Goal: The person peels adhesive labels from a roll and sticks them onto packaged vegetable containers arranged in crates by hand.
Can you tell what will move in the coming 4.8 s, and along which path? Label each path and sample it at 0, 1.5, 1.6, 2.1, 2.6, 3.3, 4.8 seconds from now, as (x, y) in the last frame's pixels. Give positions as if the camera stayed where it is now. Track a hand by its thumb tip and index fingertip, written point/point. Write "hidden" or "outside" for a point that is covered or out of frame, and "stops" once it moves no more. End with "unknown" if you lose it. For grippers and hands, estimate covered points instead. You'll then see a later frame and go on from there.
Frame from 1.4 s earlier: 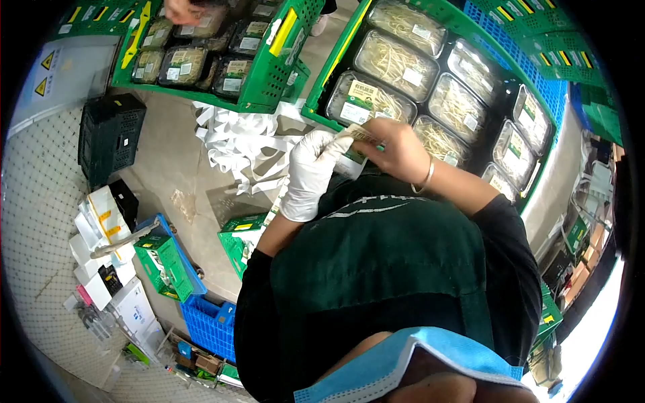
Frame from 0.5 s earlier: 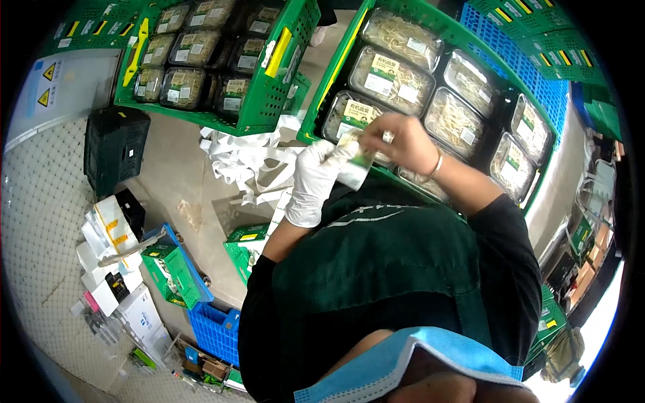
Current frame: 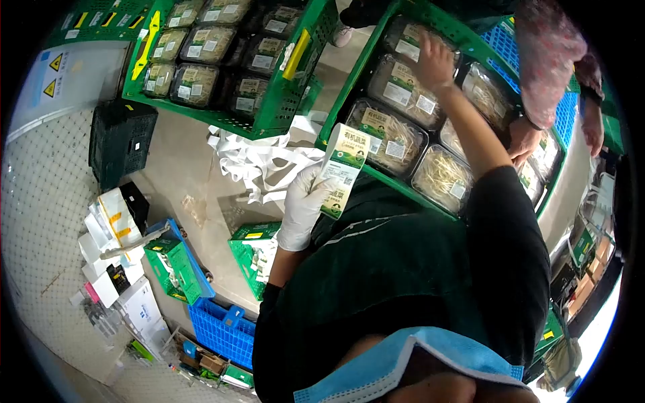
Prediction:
strip of green and white labels: (343, 169) (446, 217) (439, 202) (441, 213) (433, 192) (480, 210) (450, 213)
green and white adhesive label: hidden (468, 190) (475, 157) (469, 135) stops
left hand: (334, 181)/(338, 172) (439, 213)/(433, 211) (427, 211)/(425, 206) (433, 210)/(434, 195) (426, 199)/(424, 192) (478, 214)/(471, 207) (442, 215)/(445, 207)
right hand: (404, 53)/(423, 27) (477, 193)/(477, 187) (492, 150)/(494, 143) (467, 209)/(467, 193) (488, 89)/(495, 80) (509, 192)/(510, 189) (510, 174)/(517, 162)

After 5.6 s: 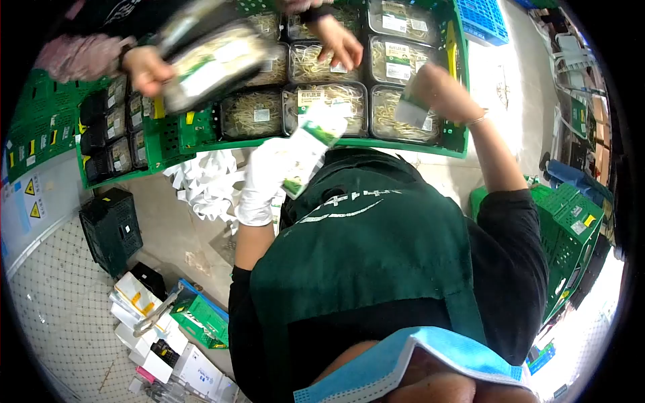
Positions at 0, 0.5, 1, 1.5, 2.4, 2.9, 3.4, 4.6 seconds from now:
strip of green and white labels: (310, 149) (303, 162) (205, 205) (202, 179) (198, 157) (214, 146) (203, 156) (255, 132)
left hand: (294, 156)/(296, 149) (292, 169)/(290, 163) (207, 211)/(206, 205) (208, 194)/(208, 185) (194, 165)/(195, 160) (207, 159)/(209, 158) (198, 169)/(201, 169) (249, 146)/(249, 138)
right hand: (416, 87)/(422, 78) (325, 143)/(325, 125) (223, 105)/(225, 90) (198, 168)/(196, 152) (208, 99)/(219, 89) (214, 59)/(219, 50) (241, 79)/(234, 57) (304, 24)/outside

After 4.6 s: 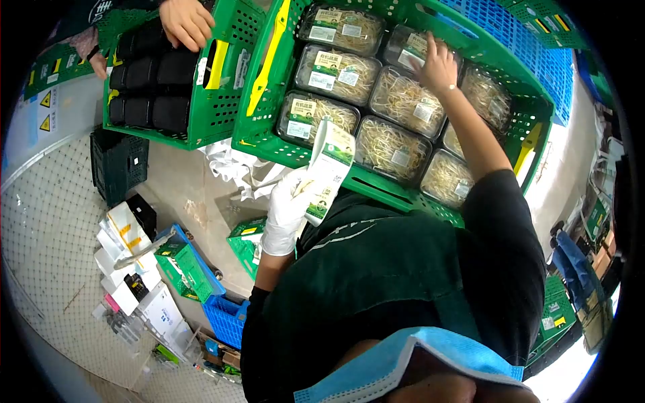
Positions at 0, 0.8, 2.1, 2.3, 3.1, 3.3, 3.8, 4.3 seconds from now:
strip of green and white labels: (329, 171) (320, 184) (352, 207) (378, 211) (393, 210) (403, 213) (388, 188) (406, 207)
left hand: (319, 185)/(320, 175) (307, 194)/(308, 186) (342, 201)/(344, 183) (378, 200)/(372, 196) (383, 202)/(389, 184) (401, 209)/(399, 196) (369, 197)/(373, 180) (399, 199)/(397, 189)
right hand: (410, 55)/(431, 34) (403, 102)/(409, 83) (377, 200)/(381, 186) (401, 196)/(404, 186) (417, 213)/(424, 202) (429, 201)/(433, 189) (462, 144)/(480, 125) (462, 144)/(464, 136)

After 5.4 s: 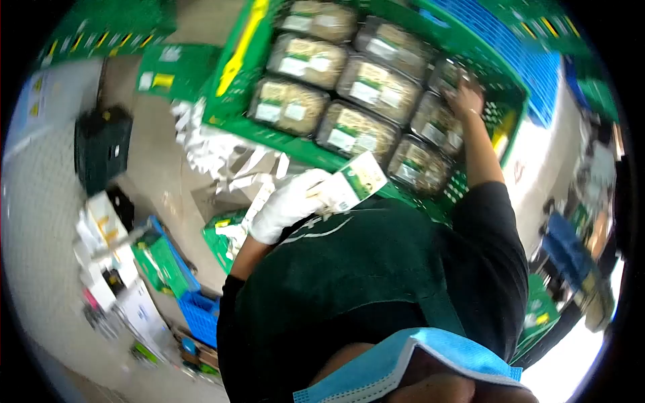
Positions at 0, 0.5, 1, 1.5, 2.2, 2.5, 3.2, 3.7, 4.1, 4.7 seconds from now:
strip of green and white labels: (351, 184) (252, 182) (138, 211) (127, 229) (109, 230) (107, 202) (89, 156) (81, 150) (81, 143) (78, 131)
green and white adhesive label: hidden hidden hidden hidden hidden hidden (86, 111) (102, 108) stops
green and white adhesive label: hidden hidden hidden hidden hidden hidden hidden hidden (83, 96) (104, 77)
left hand: (333, 191)/(333, 186) (238, 206)/(241, 198) (172, 243)/(179, 237) (132, 253)/(127, 254) (101, 235)/(104, 232) (105, 206)/(108, 198) (87, 154)/(90, 150) (80, 146)/(80, 140) (80, 145)/(82, 143) (76, 131)/(77, 128)
right hand: (445, 86)/(460, 65) (262, 159)/(255, 139) (72, 168)/(74, 138) (132, 212)/(136, 205) (113, 225)/(114, 220) (109, 206)/(112, 202) (82, 108)/(85, 102) (87, 129)/(91, 117) (81, 91)/(84, 83) (80, 132)/(80, 126)

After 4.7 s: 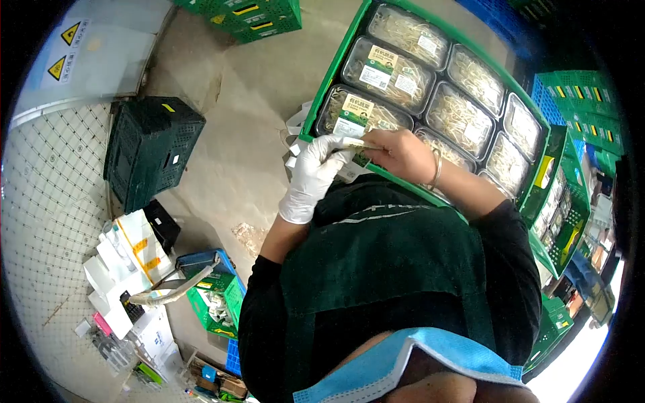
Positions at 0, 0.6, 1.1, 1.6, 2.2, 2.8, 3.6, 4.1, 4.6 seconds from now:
strip of green and white labels: (355, 151) (349, 139) (424, 153) (426, 159) (385, 171) (396, 193) (434, 220) (447, 221) (484, 238)
left hand: (354, 149)/(355, 143) (345, 150)/(347, 138) (424, 159)/(422, 154) (413, 162)/(414, 158) (377, 180)/(378, 173) (400, 184)/(392, 180) (438, 218)/(436, 212) (437, 230)/(440, 224) (482, 230)/(477, 224)
right hand: (368, 159)/(366, 143) (398, 46)/(416, 19) (473, 106)/(473, 100) (467, 145)/(456, 124) (458, 116)/(466, 104) (428, 172)/(429, 161) (443, 222)/(448, 215) (485, 202)/(497, 185) (499, 233)/(502, 227)

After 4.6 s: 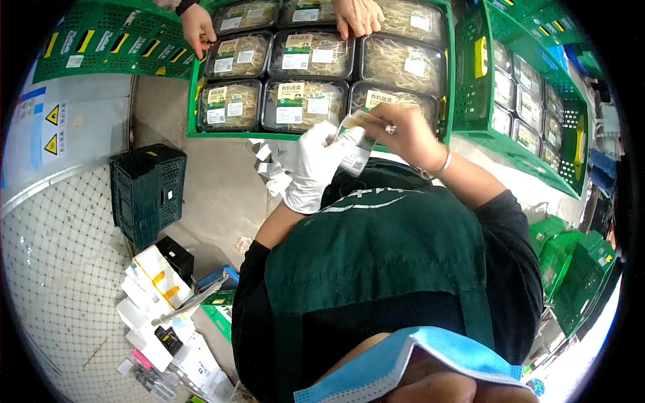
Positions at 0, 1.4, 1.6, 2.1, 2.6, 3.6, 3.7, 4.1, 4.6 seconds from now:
strip of green and white labels: (355, 146) (333, 121) (283, 128) (246, 133) (180, 152) (188, 138) (182, 144) (182, 145) (186, 129)
left hand: (351, 139)/(339, 135) (323, 127)/(318, 126) (273, 137)/(274, 134) (246, 137)/(245, 121) (181, 150)/(177, 124) (183, 144)/(189, 144) (176, 147)/(181, 147) (181, 145)/(184, 136) (181, 135)/(184, 132)
right hand: (369, 130)/(370, 121) (383, 13)/(385, 3) (390, 11)/outside (255, 130)/(258, 120) (189, 133)/(186, 130) (201, 72)/(204, 65) (220, 58)/(220, 45) (187, 128)/(189, 118) (233, 22)/(238, 9)

